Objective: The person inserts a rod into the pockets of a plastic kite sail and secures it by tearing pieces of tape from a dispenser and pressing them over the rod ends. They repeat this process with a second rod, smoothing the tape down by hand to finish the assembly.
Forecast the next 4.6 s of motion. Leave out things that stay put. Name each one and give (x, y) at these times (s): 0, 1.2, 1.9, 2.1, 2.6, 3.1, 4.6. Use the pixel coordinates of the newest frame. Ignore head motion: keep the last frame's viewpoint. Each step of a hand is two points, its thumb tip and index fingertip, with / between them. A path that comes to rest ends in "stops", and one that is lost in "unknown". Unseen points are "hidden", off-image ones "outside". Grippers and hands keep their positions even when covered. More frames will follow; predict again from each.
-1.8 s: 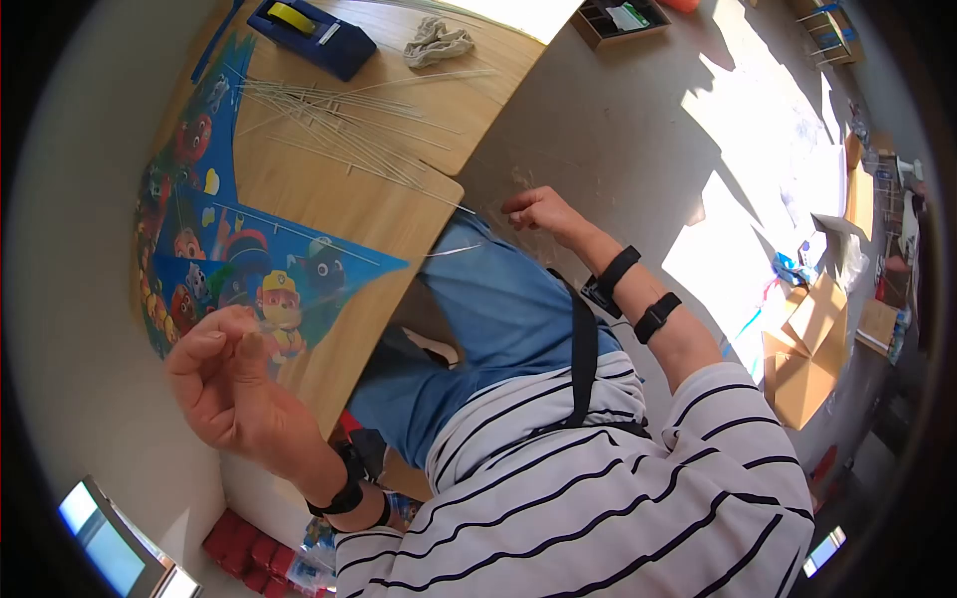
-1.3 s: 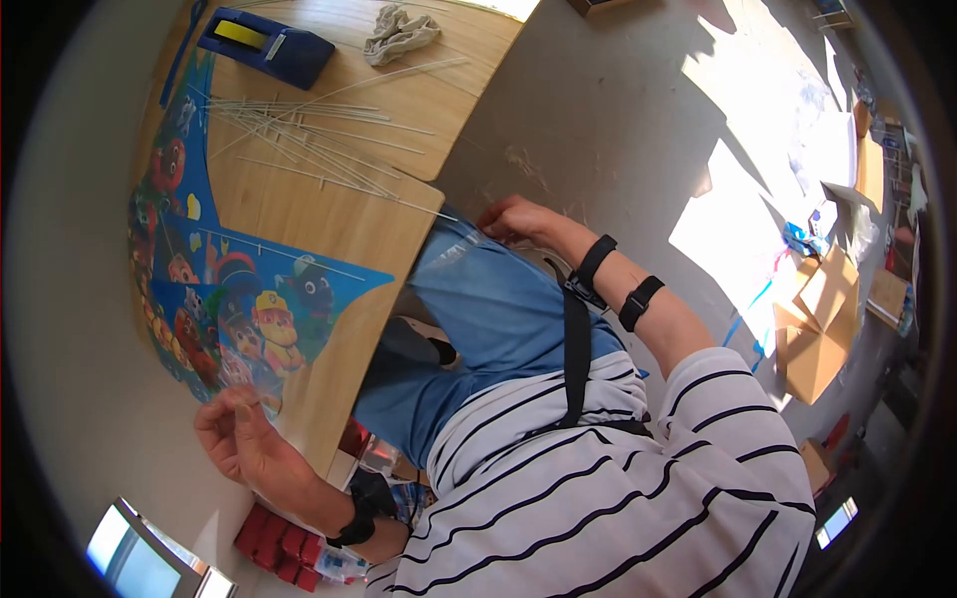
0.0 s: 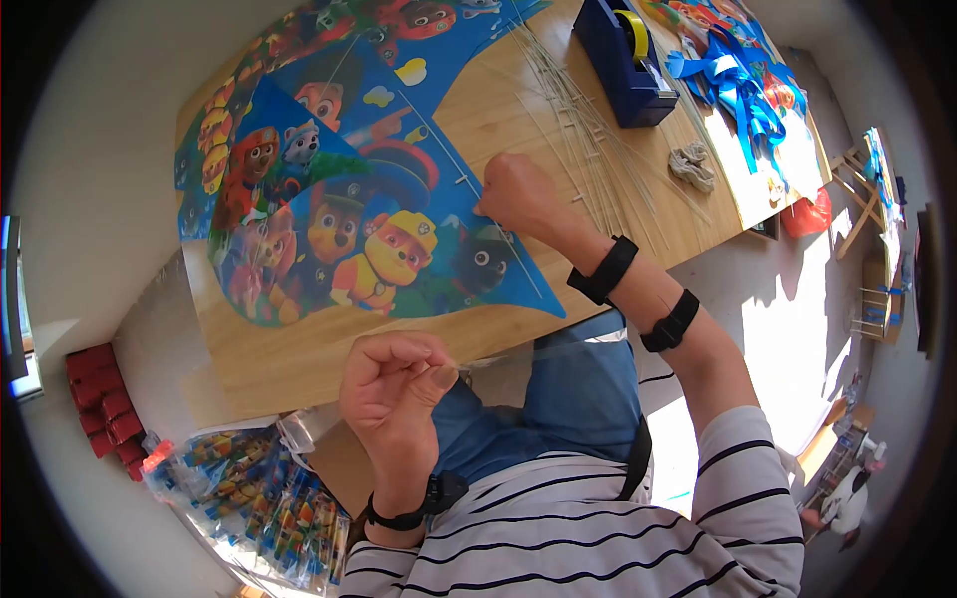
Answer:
strip of clear tape: (531, 348) (529, 346) (528, 345) (526, 340) (529, 332) (558, 344) (551, 331)
left hand: (452, 368)/(416, 354) (442, 357)/(411, 341) (444, 356)/(407, 339) (441, 353)/(406, 337) (445, 354)/(408, 338) (453, 360)/(428, 340) (483, 347)/(461, 318)
right hand: (482, 203)/(494, 197) (494, 200)/(495, 199) (496, 202)/(496, 196) (497, 203)/(498, 199) (497, 200)/(498, 195) (613, 241)/(612, 254) (591, 336)/(577, 326)

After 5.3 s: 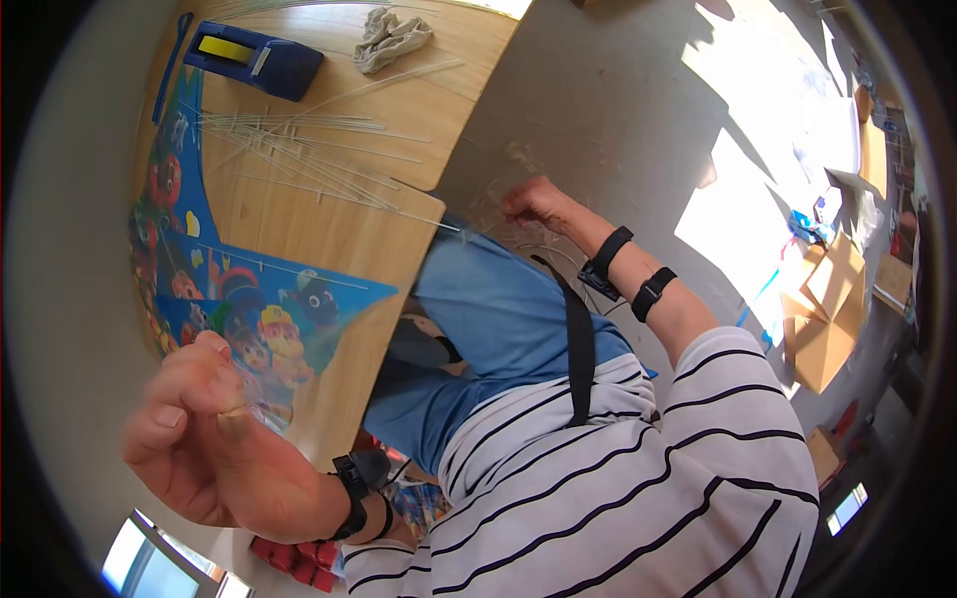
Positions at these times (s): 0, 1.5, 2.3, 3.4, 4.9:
strip of clear tape: (381, 306) (224, 380) (233, 288) (255, 274) (245, 267)
left hand: (221, 410)/(181, 402) (124, 403)/(117, 406) (162, 254)/(153, 255) (172, 244)/(164, 242) (177, 240)/(167, 242)
right hand: (506, 209)/(503, 209) (394, 326)/(398, 324) (373, 329)/(378, 328) (369, 303)/(377, 306) (369, 296)/(374, 297)

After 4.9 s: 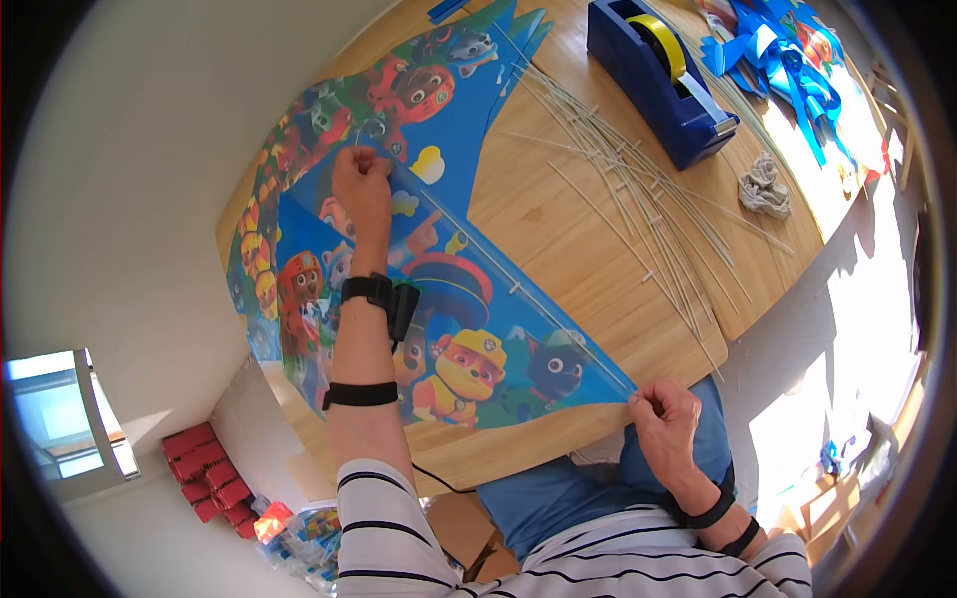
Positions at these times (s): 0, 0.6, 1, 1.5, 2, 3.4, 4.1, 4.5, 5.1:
strip of clear tape: (505, 278) (516, 284) (515, 285) (516, 286) (515, 286) (512, 274) (497, 284) (510, 302) (510, 302)
left hand: (388, 162)/(372, 154) (386, 158)/(371, 147) (385, 158)/(370, 147) (387, 159)/(372, 147) (392, 164)/(374, 156) (394, 213)/(395, 178) (395, 208)/(394, 174) (483, 322)/(464, 278) (501, 341)/(473, 293)
right hand: (640, 402)/(644, 404) (639, 398)/(642, 402) (637, 397)/(642, 400) (638, 393)/(643, 397) (641, 396)/(647, 401) (417, 256)/(400, 192) (522, 372)/(510, 295) (533, 392)/(527, 313) (555, 399)/(550, 328)

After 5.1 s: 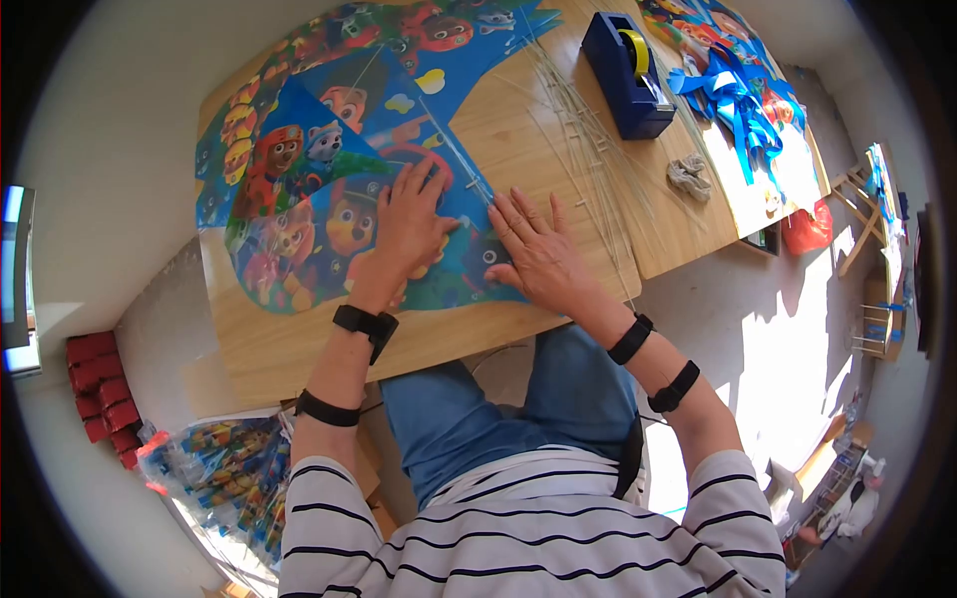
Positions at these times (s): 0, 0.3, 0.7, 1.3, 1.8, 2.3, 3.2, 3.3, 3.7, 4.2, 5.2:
right hand: (489, 274)/(498, 209) (480, 266)/(486, 203) (533, 349)/(537, 281) (549, 283)/(556, 218) (438, 187)/(441, 135) (399, 126)/(409, 87) (431, 179)/(439, 130) unknown

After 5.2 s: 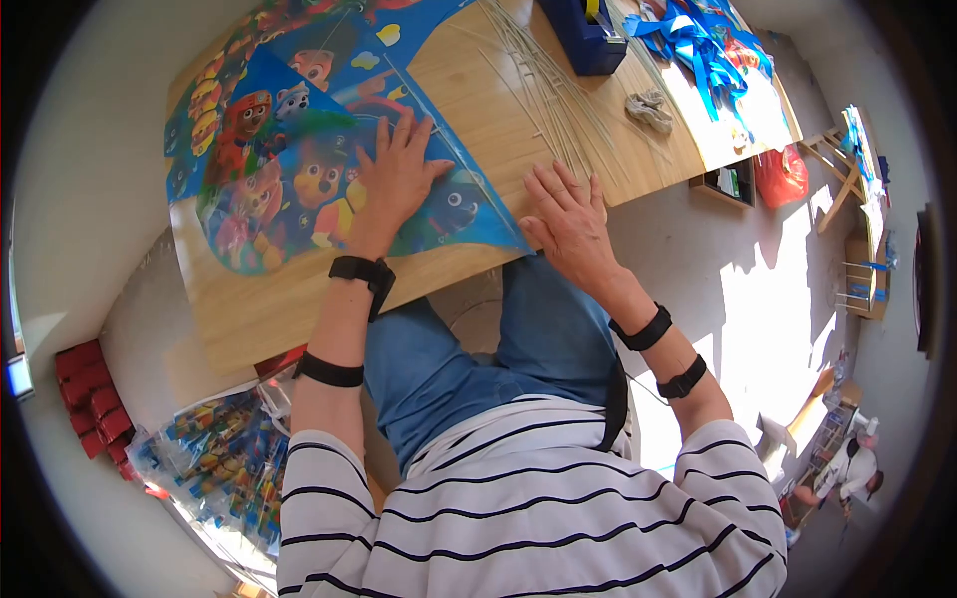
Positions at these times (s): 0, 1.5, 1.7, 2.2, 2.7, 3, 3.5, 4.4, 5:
thin white rod with connector: (426, 117) (426, 117) (426, 117) (506, 74) (507, 73) (509, 75) (507, 77) (502, 80) (513, 80)
left hand: (443, 162)/(423, 119) (497, 206)/(498, 189) (500, 207)/(503, 191) (494, 204)/(504, 194) (498, 205)/(508, 187) (498, 207)/(507, 187) (493, 210)/(503, 190) (492, 211)/(498, 192) (502, 207)/(509, 188)
right hand: (526, 221)/(533, 180) (535, 249)/(534, 221) (540, 239)/(543, 215) (513, 208)/(511, 222) (508, 216)/(506, 217) (506, 220)/(505, 219) stops

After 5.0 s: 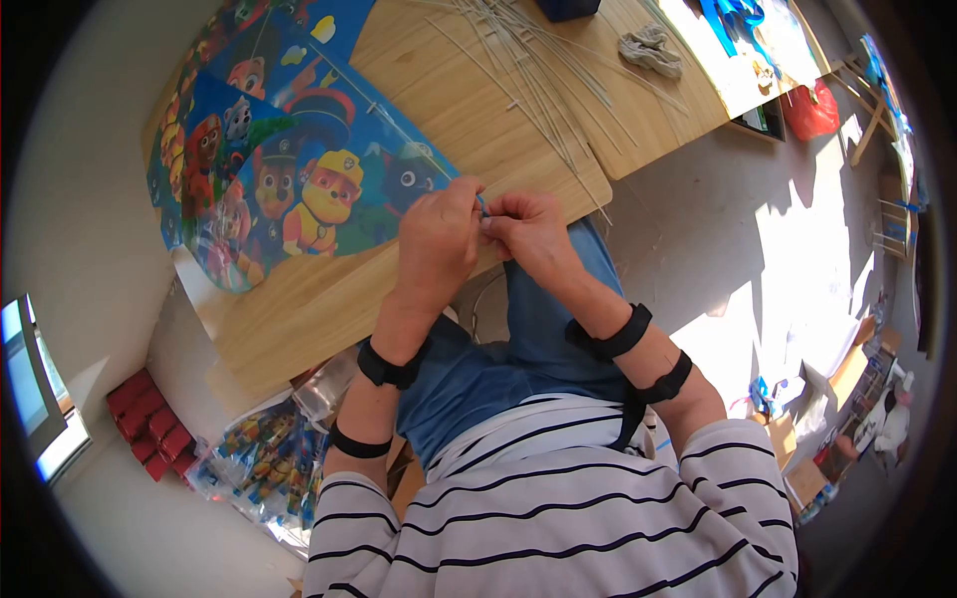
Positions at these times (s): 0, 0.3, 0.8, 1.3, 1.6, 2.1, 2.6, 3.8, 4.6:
left hand: (475, 210)/(478, 188) (476, 213)/(475, 188) (466, 204)/(452, 178) (467, 207)/(461, 184) (464, 200)/(461, 189) (465, 195)/(459, 182) (471, 193)/(465, 183) (460, 181)/(463, 173) (459, 176)/(447, 166)
right hand: (486, 221)/(484, 224) (488, 221)/(485, 227) (485, 218)/(485, 223) (484, 216)/(484, 222) (485, 217)/(482, 219) (495, 217)/(491, 219) (516, 205)/(524, 203) (498, 201)/(506, 197) (499, 202)/(507, 199)

